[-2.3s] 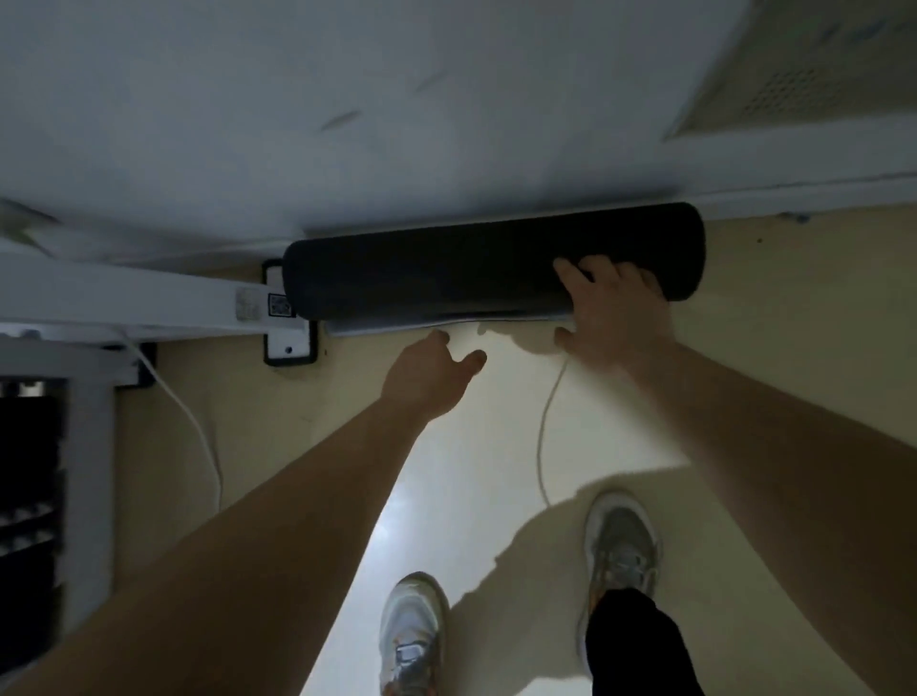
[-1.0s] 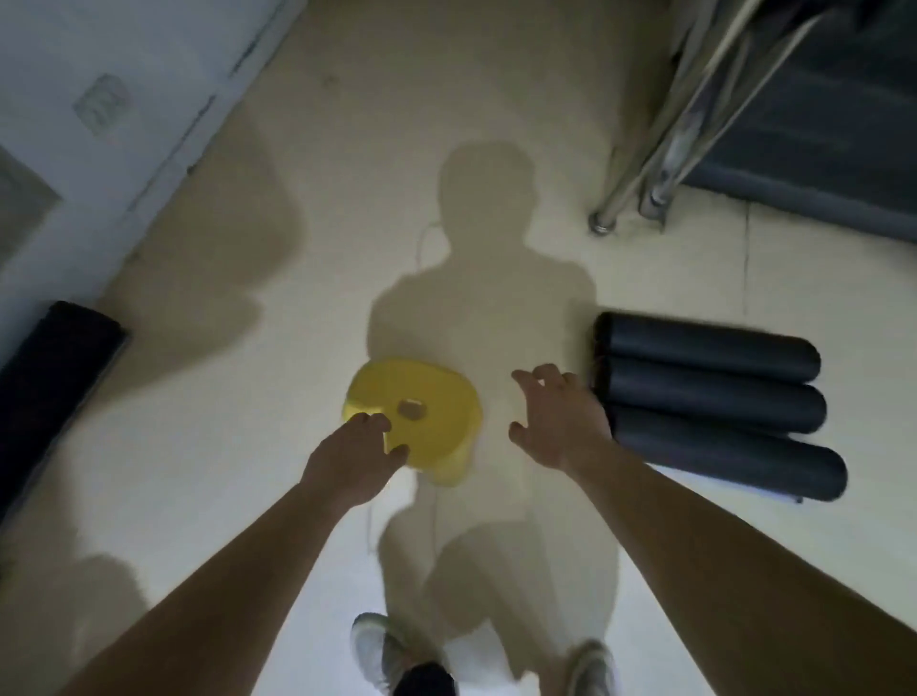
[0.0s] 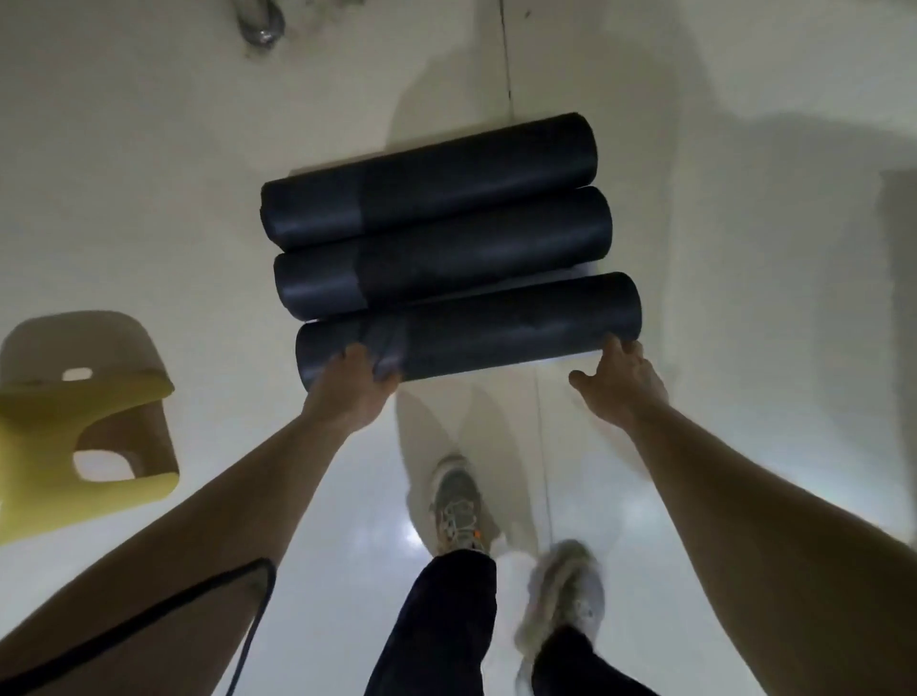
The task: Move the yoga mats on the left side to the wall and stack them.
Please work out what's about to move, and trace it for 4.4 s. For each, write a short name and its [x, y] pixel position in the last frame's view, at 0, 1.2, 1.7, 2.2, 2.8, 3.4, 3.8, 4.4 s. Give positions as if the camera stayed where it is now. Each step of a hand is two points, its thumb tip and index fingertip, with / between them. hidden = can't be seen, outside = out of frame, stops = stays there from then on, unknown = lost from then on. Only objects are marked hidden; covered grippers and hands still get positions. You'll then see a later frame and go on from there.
rolled black yoga mat: [470, 332] [479, 333] [455, 333] [376, 429] outside outside outside outside
left hand: [403, 367]/[368, 361] [378, 357]/[329, 395] [437, 345]/[445, 358] [351, 435]/[354, 447] outside unknown
right hand: [572, 370]/[607, 335] [481, 380]/[451, 304] [484, 362]/[439, 294] [392, 478]/[350, 391] outside unknown

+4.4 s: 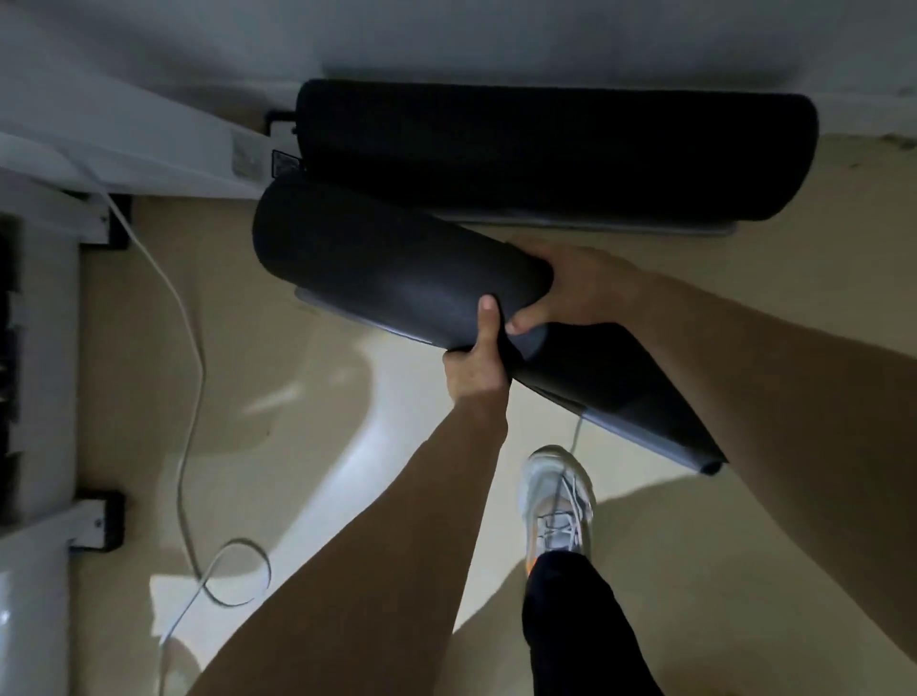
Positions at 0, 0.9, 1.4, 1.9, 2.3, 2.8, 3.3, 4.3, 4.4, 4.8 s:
rolled black yoga mat: [494, 309] [539, 258] [540, 264] [535, 257] [517, 263] stops
left hand: [497, 291]/[495, 325] [541, 235]/[530, 282] [547, 261]/[519, 295] [541, 241]/[516, 275] [553, 301]/[521, 320] outside unknown
right hand: [501, 332]/[493, 251] [629, 323]/[638, 211] [631, 325]/[633, 236] [625, 312]/[619, 224] [651, 314]/[702, 223] outside unknown

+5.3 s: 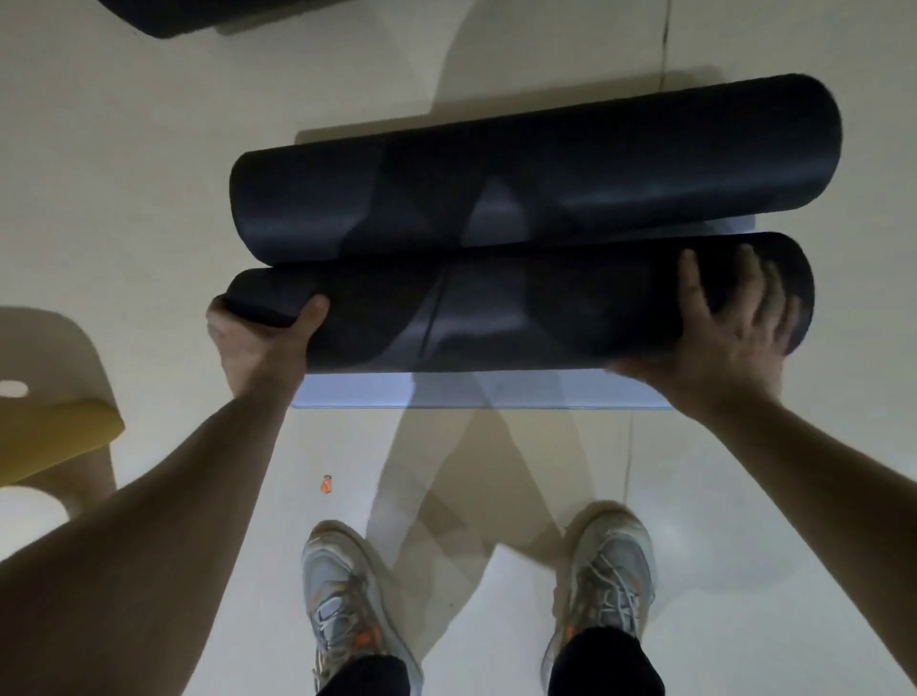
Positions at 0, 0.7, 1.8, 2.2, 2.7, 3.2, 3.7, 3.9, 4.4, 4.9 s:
rolled black yoga mat: [519, 309] [521, 305] [312, 439] outside hidden outside outside outside outside outside
left hand: [322, 297]/[250, 300] [423, 367]/[421, 388] [146, 425]/[198, 454] unknown
right hand: [600, 360]/[690, 251] [503, 377]/[468, 249] [197, 544]/[258, 366] unknown

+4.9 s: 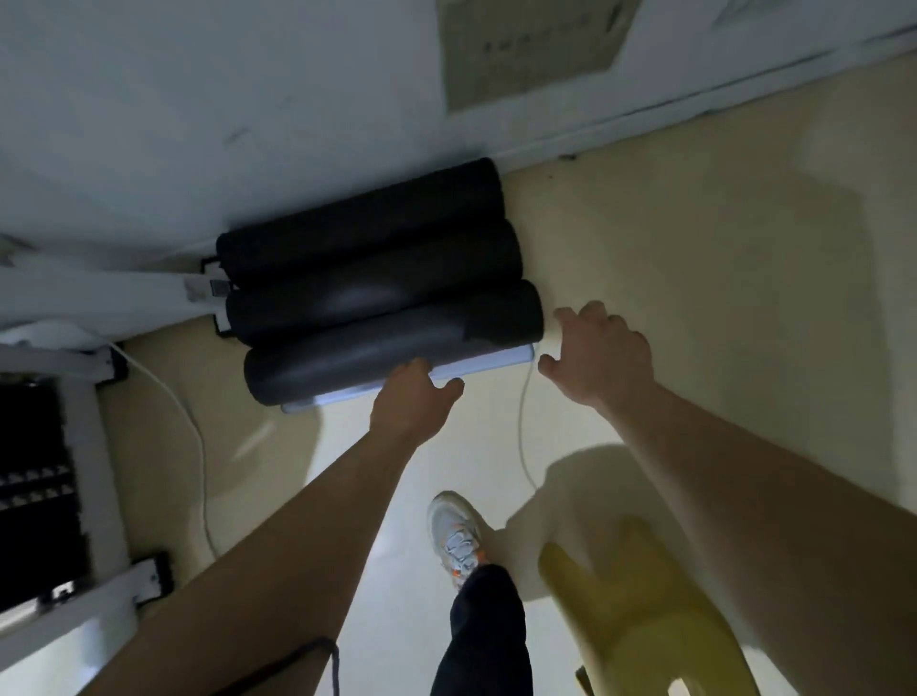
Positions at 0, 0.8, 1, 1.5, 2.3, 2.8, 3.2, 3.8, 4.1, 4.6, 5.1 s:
left hand: [457, 378]/[426, 363] outside outside outside outside outside outside outside outside outside outside
right hand: [543, 355]/[563, 325] outside outside outside outside outside outside outside outside outside outside

